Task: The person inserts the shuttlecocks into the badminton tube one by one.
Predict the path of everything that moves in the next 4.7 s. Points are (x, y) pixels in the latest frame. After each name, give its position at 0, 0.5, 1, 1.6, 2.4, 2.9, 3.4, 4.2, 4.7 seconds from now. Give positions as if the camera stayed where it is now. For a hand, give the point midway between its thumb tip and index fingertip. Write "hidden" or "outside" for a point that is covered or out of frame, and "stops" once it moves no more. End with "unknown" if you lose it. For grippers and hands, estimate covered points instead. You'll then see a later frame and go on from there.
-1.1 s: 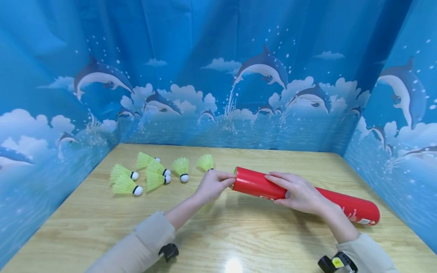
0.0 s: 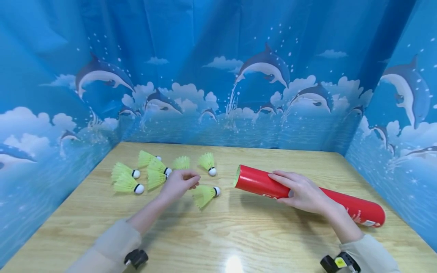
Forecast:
yellow shuttlecock: (206, 195) (206, 195) (209, 194) (208, 189) (222, 177) (231, 178) (236, 179) stops
left hand: (200, 178) (200, 187) (203, 187) (202, 184) (214, 175) (224, 175) (228, 174) stops

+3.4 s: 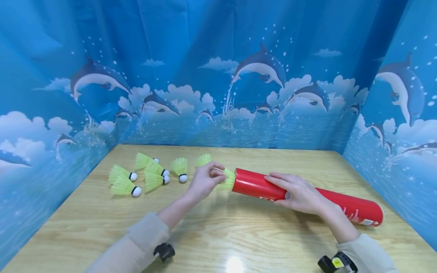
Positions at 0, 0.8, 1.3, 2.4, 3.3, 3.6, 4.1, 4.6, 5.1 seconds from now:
left hand: (225, 175) (227, 175) (228, 177) (234, 181) (221, 177) (205, 176) (172, 171) (149, 171) (144, 174)

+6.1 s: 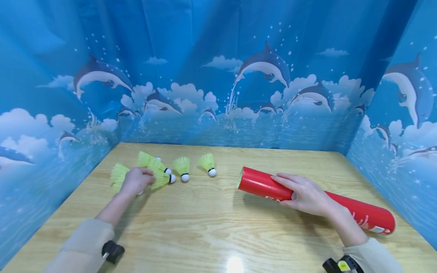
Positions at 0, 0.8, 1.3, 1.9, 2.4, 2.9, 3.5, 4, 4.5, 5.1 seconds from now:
red shuttlecock tube: (316, 200) (316, 199) (309, 195) stops
yellow shuttlecock: (161, 179) (178, 171) (191, 171) (205, 169) (220, 172) (229, 176) (232, 176) stops
left hand: (152, 177) (168, 170) (181, 170) (195, 170) (211, 172) (222, 174) (228, 176) (229, 177) (233, 178) (236, 180)

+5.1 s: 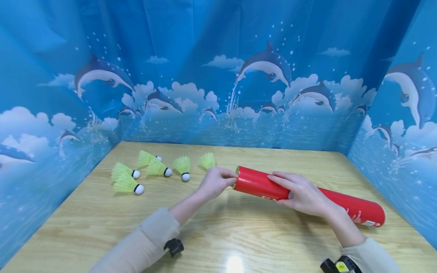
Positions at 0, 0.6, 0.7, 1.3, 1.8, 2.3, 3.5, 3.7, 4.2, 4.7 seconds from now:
yellow shuttlecock: (128, 184) (128, 184) (128, 184) (128, 184) (128, 184) (128, 184) (128, 184) (128, 184) (128, 185) (144, 179)
left hand: (237, 180) (238, 182) (237, 182) (223, 178) (196, 171) (165, 167) (119, 174) (120, 177) (122, 179) (138, 175)

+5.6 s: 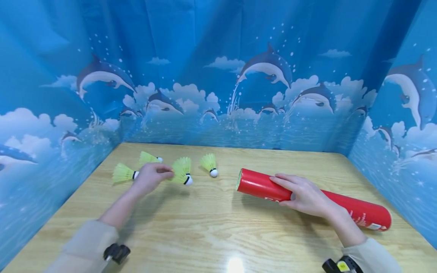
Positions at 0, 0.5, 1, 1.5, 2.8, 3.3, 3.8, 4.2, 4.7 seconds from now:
yellow shuttlecock: (180, 177) (192, 177) (206, 177) (220, 175) (234, 178) (236, 179) stops
left hand: (173, 172) (186, 173) (200, 174) (214, 173) (229, 176) (230, 180) (232, 181) (234, 182) (238, 184)

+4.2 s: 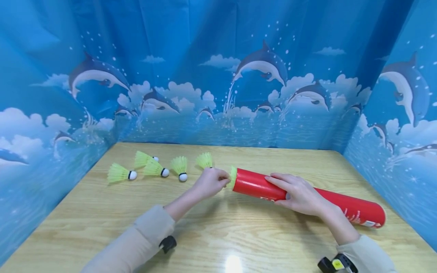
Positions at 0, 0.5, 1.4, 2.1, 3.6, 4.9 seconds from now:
left hand: (230, 181) (234, 182) (234, 186) (225, 176) (127, 151) (112, 172)

